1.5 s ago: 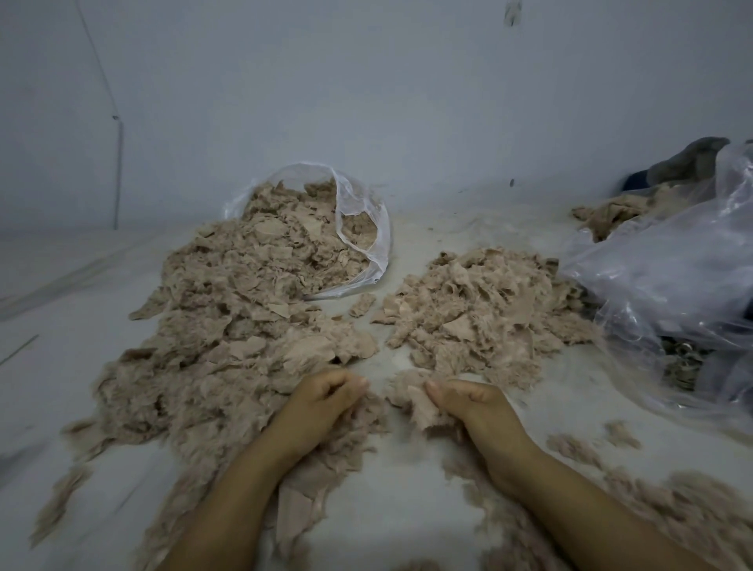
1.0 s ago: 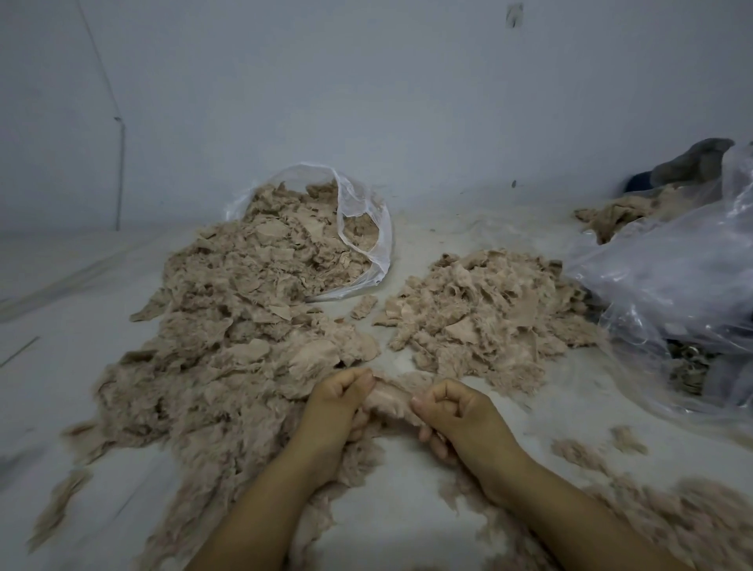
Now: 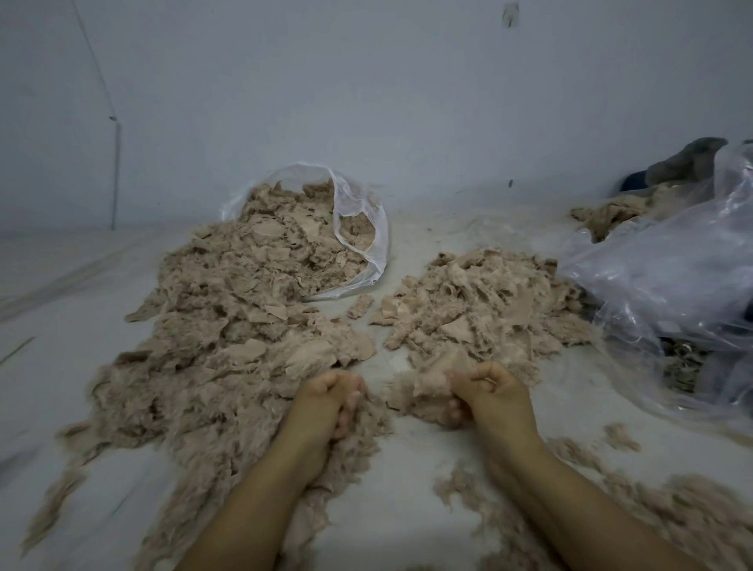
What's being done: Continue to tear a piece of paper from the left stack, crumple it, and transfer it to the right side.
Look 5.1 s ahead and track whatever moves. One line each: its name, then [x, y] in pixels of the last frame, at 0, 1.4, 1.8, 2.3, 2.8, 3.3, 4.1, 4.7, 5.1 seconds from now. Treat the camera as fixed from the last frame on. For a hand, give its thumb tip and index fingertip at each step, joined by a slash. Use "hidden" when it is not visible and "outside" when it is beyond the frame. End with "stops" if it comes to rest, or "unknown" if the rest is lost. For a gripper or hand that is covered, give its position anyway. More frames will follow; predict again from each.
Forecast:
brown paper scrap: [438, 383] [436, 353] [436, 353] [436, 353] [436, 353] [436, 353] [436, 353] hidden hidden
brown paper scrap: hidden [411, 430] [419, 416] [394, 410] [388, 414] [392, 413] [382, 406] [421, 351] hidden
left hand: [360, 377]/[368, 392] [333, 400]/[356, 394] [366, 378]/[379, 389] [379, 395]/[382, 387] [373, 394]/[373, 374] [380, 420]/[387, 379] [398, 416]/[389, 375] [329, 371]/[337, 354] [290, 412]/[307, 406]
right hand: [443, 376]/[460, 383] [417, 417]/[431, 421] [423, 402]/[418, 403] [394, 414]/[402, 401] [400, 419]/[415, 406] [414, 400]/[431, 390] [389, 435]/[398, 403] [447, 349]/[443, 343] [394, 474]/[393, 466]

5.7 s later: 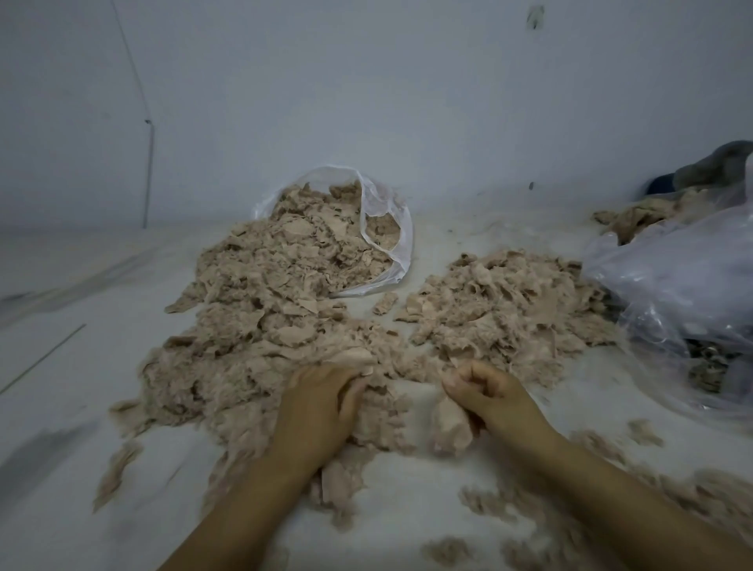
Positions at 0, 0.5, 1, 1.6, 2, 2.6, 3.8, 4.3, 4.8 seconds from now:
brown paper scrap: [451, 424] [429, 426] [460, 355] hidden hidden hidden hidden hidden hidden
brown paper scrap: hidden hidden hidden [397, 400] [439, 379] [417, 389] [410, 403] [471, 337] [485, 343]
left hand: [371, 378]/[367, 364] [420, 383]/[428, 395] [367, 346]/[360, 395] [382, 391]/[377, 405] [379, 375]/[379, 377] [412, 369]/[419, 403] [414, 380]/[404, 367] [358, 344]/[369, 358] [357, 385]/[361, 365]
right hand: [443, 378]/[455, 398] [428, 404]/[427, 404] [438, 377]/[454, 359] [374, 417]/[387, 396] [421, 385]/[434, 390] [415, 394]/[416, 399] [419, 409]/[417, 384] [474, 342]/[460, 346] [434, 488]/[411, 443]

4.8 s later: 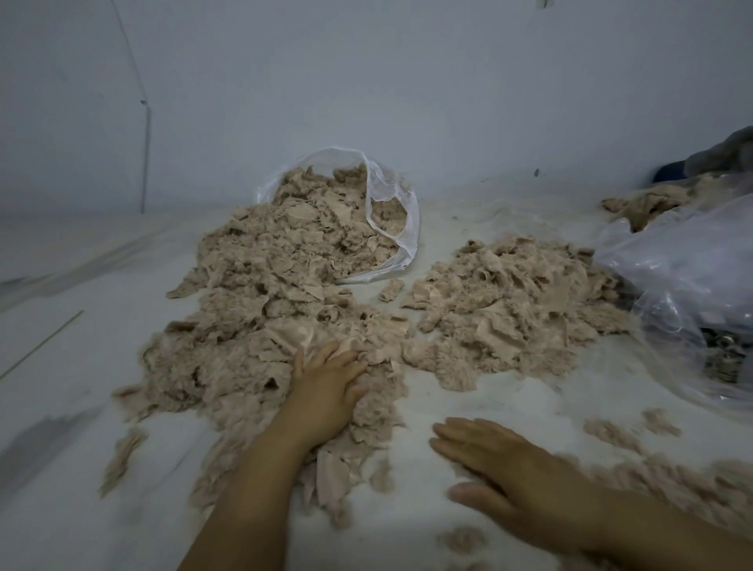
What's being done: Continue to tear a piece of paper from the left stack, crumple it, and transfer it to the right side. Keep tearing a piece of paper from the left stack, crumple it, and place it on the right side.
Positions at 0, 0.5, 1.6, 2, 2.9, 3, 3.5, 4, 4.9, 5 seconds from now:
brown paper scrap: hidden hidden [443, 395] [439, 396] [421, 394] [438, 398] [477, 327] hidden hidden hidden
brown paper scrap: hidden hidden hidden hidden hidden hidden hidden [385, 414] [425, 404] [432, 386]
left hand: [365, 373]/[368, 353] [357, 372]/[355, 363] [447, 392]/[443, 370] [425, 392]/[417, 408] [415, 384]/[410, 397] [425, 385]/[413, 400] [356, 362]/[373, 364] [360, 371]/[368, 376] [378, 390]/[367, 400] [370, 386]/[363, 402]
right hand: [448, 478]/[421, 432] [396, 450]/[386, 436] [451, 365]/[436, 384] [464, 373]/[467, 390] [489, 340]/[493, 389] [471, 350]/[467, 409] [466, 342]/[459, 339] [408, 412]/[406, 420] [446, 378]/[459, 364] [464, 370]/[478, 355]

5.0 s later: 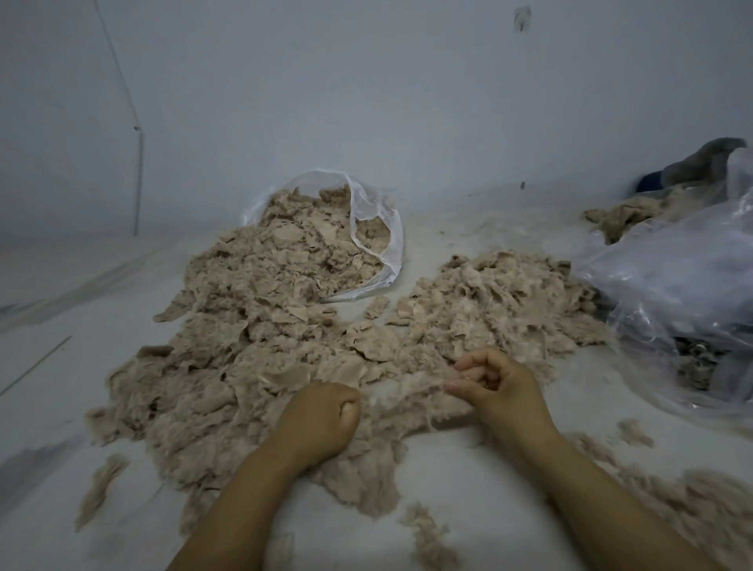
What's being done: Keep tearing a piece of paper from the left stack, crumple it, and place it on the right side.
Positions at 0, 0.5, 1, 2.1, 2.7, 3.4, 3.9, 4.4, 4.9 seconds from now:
brown paper scrap: [409, 403] [424, 405] [417, 411] [409, 402] [419, 417] [432, 407] [417, 404] [413, 416] [398, 408]
left hand: [348, 404]/[341, 420] [417, 380]/[411, 395] [408, 385]/[402, 404] [399, 376]/[407, 395] [421, 386]/[422, 418] [414, 414]/[417, 425] [404, 382]/[400, 399] [407, 384]/[409, 394] [392, 374]/[396, 389]
right hand: [441, 386]/[453, 370] [427, 394]/[430, 373] [442, 389]/[451, 390] [418, 400]/[419, 379] [411, 406]/[422, 407] [414, 426]/[431, 398] [431, 380]/[428, 377] [405, 416]/[402, 395] [428, 446]/[439, 431]

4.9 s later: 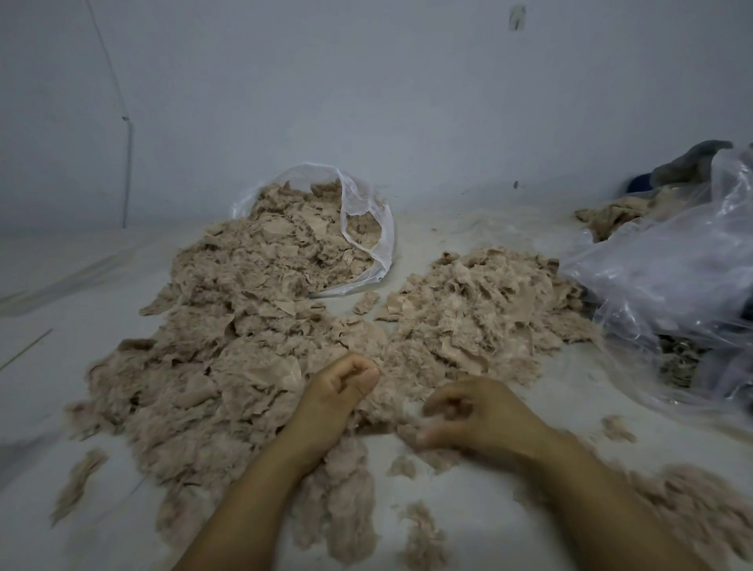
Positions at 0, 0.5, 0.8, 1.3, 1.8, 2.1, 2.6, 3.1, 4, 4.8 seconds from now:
brown paper scrap: [382, 403] [400, 405] [412, 363] [431, 317] hidden hidden hidden hidden hidden hidden
brown paper scrap: hidden hidden [372, 422] [372, 422] [374, 410] [387, 391] [391, 389] [390, 398] [393, 391] [380, 394]
left hand: [378, 369]/[381, 384] [384, 375]/[392, 386] [370, 393]/[371, 385] [368, 389]/[371, 382] [334, 408]/[341, 401] [386, 371]/[389, 346] [385, 371]/[385, 387] [407, 403]/[407, 378] [388, 372]/[400, 381] [374, 367]/[385, 374]
right hand: [412, 441]/[424, 426] [406, 397]/[411, 399] [405, 368]/[400, 355] [425, 343]/[427, 332] [413, 387]/[413, 398] [400, 368]/[403, 373] [397, 377]/[405, 391] [393, 383]/[396, 393] [398, 368]/[414, 382] [397, 391]/[406, 396]

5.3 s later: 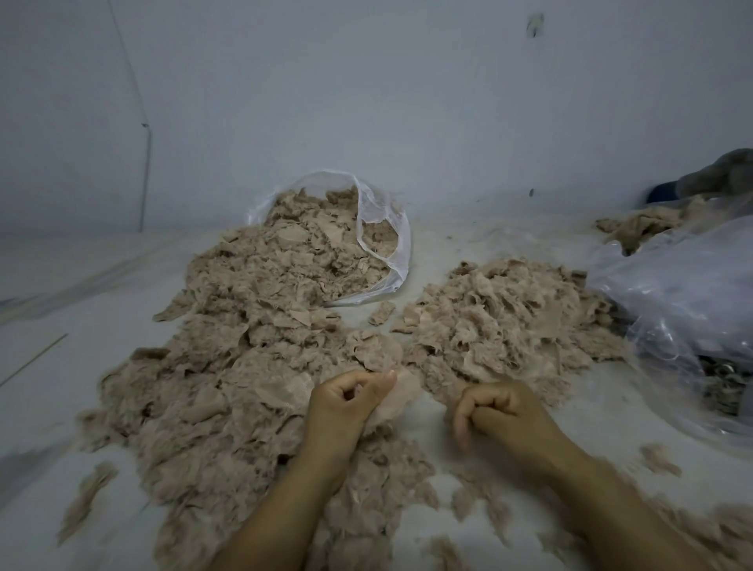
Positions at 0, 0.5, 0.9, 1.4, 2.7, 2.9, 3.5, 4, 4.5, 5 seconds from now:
brown paper scrap: [395, 394] [452, 361] hidden hidden hidden hidden hidden hidden hidden hidden
brown paper scrap: hidden hidden [409, 445] [417, 445] [410, 424] [413, 430] [412, 400] [411, 399] [419, 407] [425, 413]
left hand: [393, 375]/[399, 381] [396, 404]/[397, 402] [356, 380]/[363, 379] [381, 409]/[394, 414] [414, 411]/[409, 414] [396, 396]/[401, 421] [381, 392]/[391, 403] [399, 408]/[403, 395] [410, 425]/[415, 423] [416, 430]/[425, 428]
right hand: [464, 417]/[449, 436] [432, 390]/[442, 373] [423, 420]/[428, 426] [430, 413]/[439, 422] [417, 405]/[419, 422] [413, 407]/[416, 414] [440, 395]/[442, 407] [417, 399]/[411, 411] [417, 409]/[418, 420] [432, 396]/[428, 406]

